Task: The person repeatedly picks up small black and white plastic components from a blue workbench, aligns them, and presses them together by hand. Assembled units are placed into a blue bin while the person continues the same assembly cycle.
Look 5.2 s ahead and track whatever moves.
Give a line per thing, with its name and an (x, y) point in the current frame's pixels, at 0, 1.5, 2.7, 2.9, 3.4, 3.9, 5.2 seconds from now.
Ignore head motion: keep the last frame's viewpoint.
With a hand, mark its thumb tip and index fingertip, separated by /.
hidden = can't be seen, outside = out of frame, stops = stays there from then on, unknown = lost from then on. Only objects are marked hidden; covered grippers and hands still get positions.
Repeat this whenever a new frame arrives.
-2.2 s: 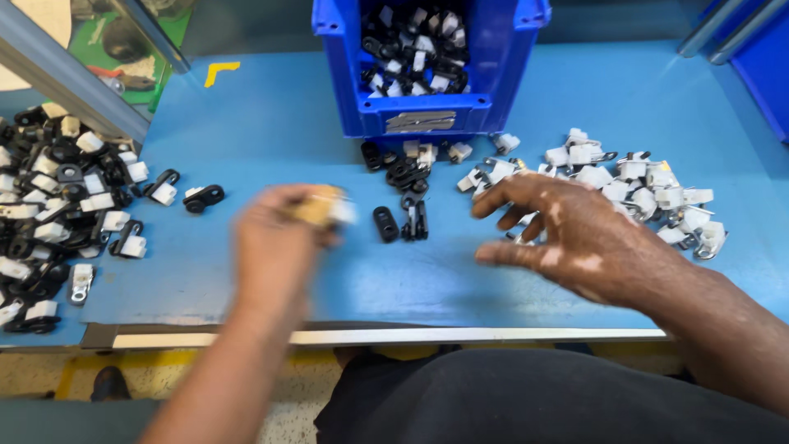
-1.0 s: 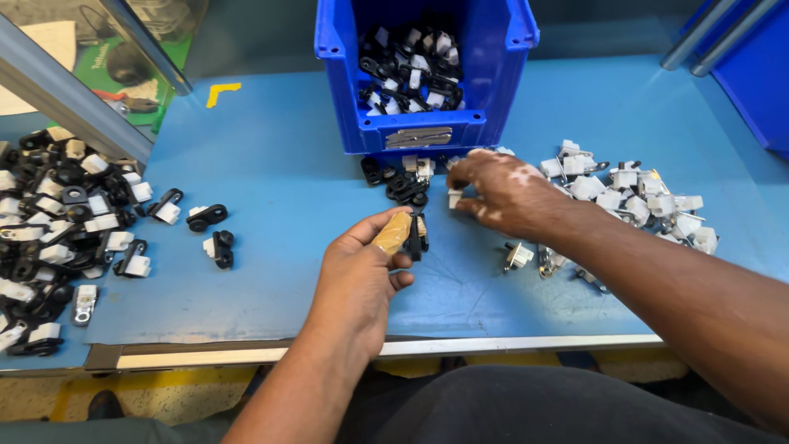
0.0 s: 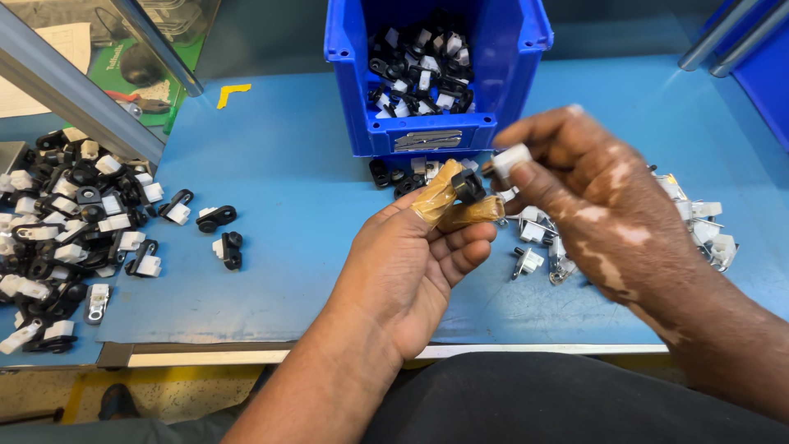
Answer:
black oval plastic piece: (467, 186) (399, 77) (374, 64) (375, 57) (378, 58) (382, 58) (194, 135)
white connector with metal tab: (509, 162) (391, 46) (357, 18) (355, 4) (350, 42) (298, 33) (195, 145)
left hand: (443, 186)/(470, 187) (389, 110)/(392, 62) (366, 63)/(376, 56) (374, 69)/(375, 50) (378, 104)/(377, 58) (375, 81)/(389, 29) (370, 193)/(383, 155)
right hand: (506, 179)/(507, 160) (426, 96)/(439, 55) (407, 88)/(425, 64) (390, 39)/(406, 36) (402, 116)/(415, 77) (373, 117)/(419, 50) (443, 169)/(451, 143)

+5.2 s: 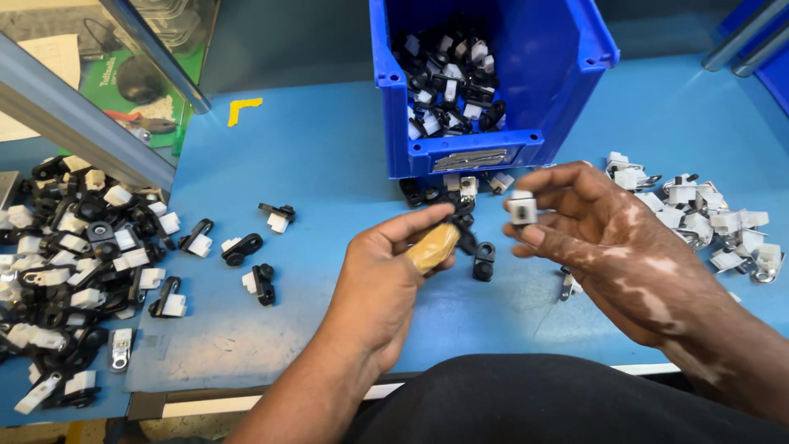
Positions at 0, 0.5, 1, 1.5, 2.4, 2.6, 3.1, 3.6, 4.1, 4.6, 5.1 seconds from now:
black oval plastic piece: (462, 232) (479, 197) (483, 162) (500, 166) (534, 174) (539, 165) (553, 140) (581, 152) (652, 151) (717, 187) (678, 174)
white connector with metal tab: (523, 208) (515, 201) (513, 161) (534, 170) (593, 142) (608, 159) (616, 148) (575, 194) (653, 187) (744, 185) (699, 188)
left hand: (446, 255)/(453, 210) (458, 185)/(488, 210) (480, 192)/(464, 130) (487, 180)/(480, 133) (498, 156)/(491, 144) (528, 156)/(511, 117) (521, 170)/(512, 124) (537, 186)/(527, 134) (605, 197)/(588, 162) (698, 163)/(678, 147) (667, 190)/(663, 172)
right hand: (529, 228)/(525, 195) (526, 223)/(520, 191) (519, 192)/(512, 141) (514, 204)/(547, 140) (575, 172)/(590, 111) (562, 177)/(568, 147) (575, 165)/(578, 127) (560, 228)/(611, 158) (644, 225)/(687, 170) (762, 217)/(768, 155) (710, 179)/(678, 190)

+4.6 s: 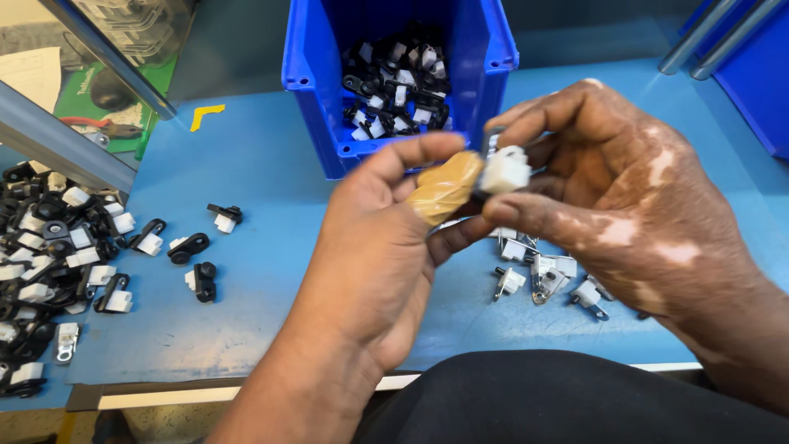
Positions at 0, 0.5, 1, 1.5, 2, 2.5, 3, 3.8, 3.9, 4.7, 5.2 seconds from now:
black oval plastic piece: (485, 173) (507, 165) (491, 199) hidden hidden hidden hidden hidden hidden hidden hidden
white connector with metal tab: (505, 171) (525, 178) (497, 221) hidden hidden hidden hidden hidden hidden hidden hidden
black oval plastic piece: hidden hidden hidden hidden hidden (380, 279) (401, 280) (487, 304) (492, 284) (342, 193) (336, 153)
white connector with metal tab: hidden hidden hidden hidden hidden hidden (593, 364) (546, 258) (526, 250) (405, 148) (409, 144)
left hand: (463, 150)/(466, 137) (485, 179)/(489, 163) (469, 207)/(469, 210) (389, 230)/(357, 196) (399, 296)/(395, 249) (397, 301)/(382, 288) (408, 301)/(412, 265) (465, 290)/(488, 289) (459, 277)/(491, 283) (309, 183)/(318, 129) (316, 172)/(328, 123)
right hand: (508, 200)/(522, 142) (539, 170)/(519, 181) (502, 219)/(479, 200) (396, 224)/(396, 180) (418, 242)/(413, 226) (442, 236)/(429, 233) (602, 398)/(579, 335) (566, 300)/(560, 258) (541, 294)/(536, 259) (354, 172)/(363, 147) (340, 174)/(346, 103)

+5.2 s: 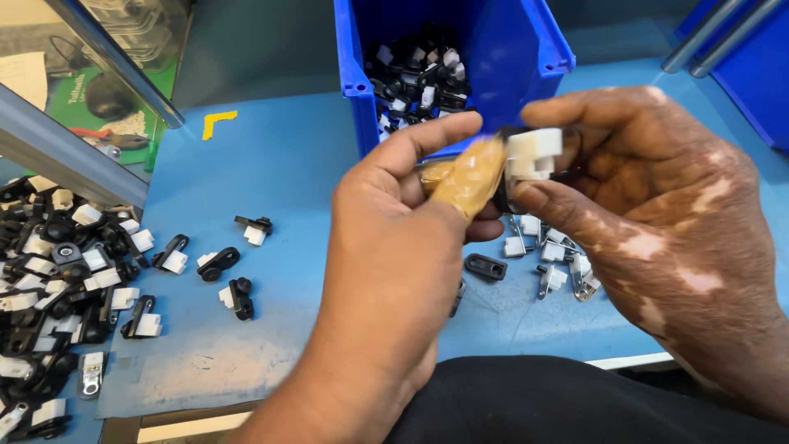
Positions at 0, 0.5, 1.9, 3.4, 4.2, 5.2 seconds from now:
white connector with metal tab: (534, 153) (591, 140) (611, 206) (484, 127) hidden hidden
black oval plastic piece: hidden hidden hidden hidden (472, 213) (508, 173)
white connector with metal tab: hidden hidden hidden (451, 237) (489, 179) (519, 130)
left hand: (478, 188)/(476, 134) (538, 178)/(526, 133) (615, 198)/(595, 150) (446, 252)/(445, 240) (448, 194)/(469, 179) (488, 198)/(489, 122)
right hand: (528, 189)/(533, 113) (564, 182)/(613, 125) (621, 246)/(684, 177) (456, 245)/(457, 217) (507, 203)/(506, 172) (534, 167)/(521, 125)

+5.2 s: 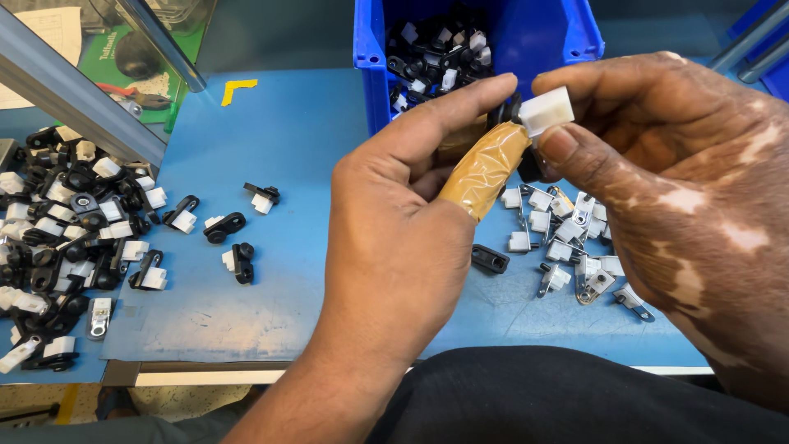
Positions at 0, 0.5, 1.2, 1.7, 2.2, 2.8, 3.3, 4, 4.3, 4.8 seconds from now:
black oval plastic piece: (523, 142) (525, 162) (523, 173) (582, 153) (724, 192) outside outside (773, 179) hidden hidden
white connector with metal tab: (545, 111) (541, 105) (569, 110) (642, 115) outside outside outside (756, 194) hidden hidden
black oval plastic piece: (489, 259) (489, 259) (489, 259) (489, 259) hidden hidden hidden (632, 304) (561, 271) (595, 240)
white connector with metal tab: (520, 242) (520, 242) (520, 242) (520, 242) (520, 242) (520, 242) (520, 242) (520, 242) (525, 222) (536, 182)
left hand: (498, 168)/(508, 84) (522, 120)/(520, 76) (537, 89)/(539, 22) (551, 168)/(537, 139) (705, 210)/(672, 163) outside outside (657, 326)/(640, 289) (585, 288)/(552, 262) (572, 244)/(596, 239)
right hand: (552, 135)/(544, 90) (540, 121)/(542, 84) (541, 139)/(597, 67) (618, 159)/(679, 109) (749, 227)/(781, 191) outside outside outside (620, 272)/(572, 249) (654, 247)/(635, 206)

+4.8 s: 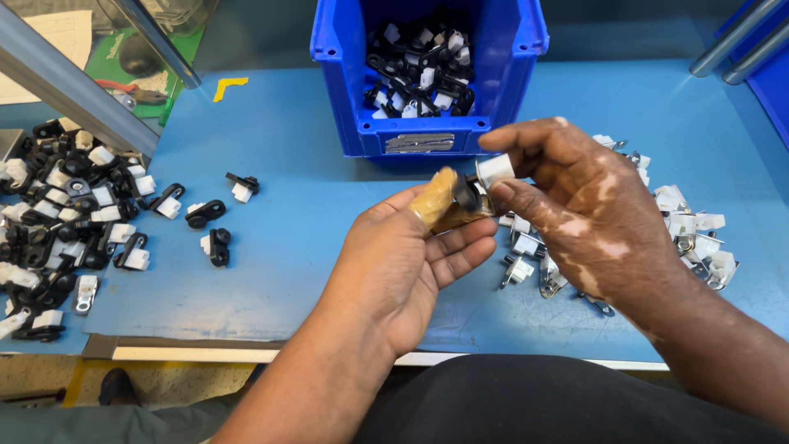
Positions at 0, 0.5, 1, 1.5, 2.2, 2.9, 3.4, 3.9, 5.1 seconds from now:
black oval plastic piece: (465, 192) (499, 175) (516, 98) (534, 153) (607, 165) (568, 108) (428, 99) hidden hidden
white connector with metal tab: (494, 170) (515, 160) (549, 110) (552, 107) (583, 98) (567, 81) (555, 91) (587, 85) (572, 139)
left hand: (439, 194)/(466, 192) (464, 158)/(487, 160) (500, 118)/(513, 50) (523, 120)/(530, 80) (607, 140)/(611, 95) (579, 141)/(569, 58) (380, 99)/(384, 61) (357, 67)/(362, 35) (554, 118)/(550, 80)
right hand: (496, 192)/(490, 160) (520, 165)/(500, 131) (543, 114)/(539, 54) (558, 119)/(562, 72) (660, 161)/(644, 112) (630, 148)/(634, 93) (397, 96)/(443, 43) (334, 62)/(372, 32) (550, 184)/(627, 111)

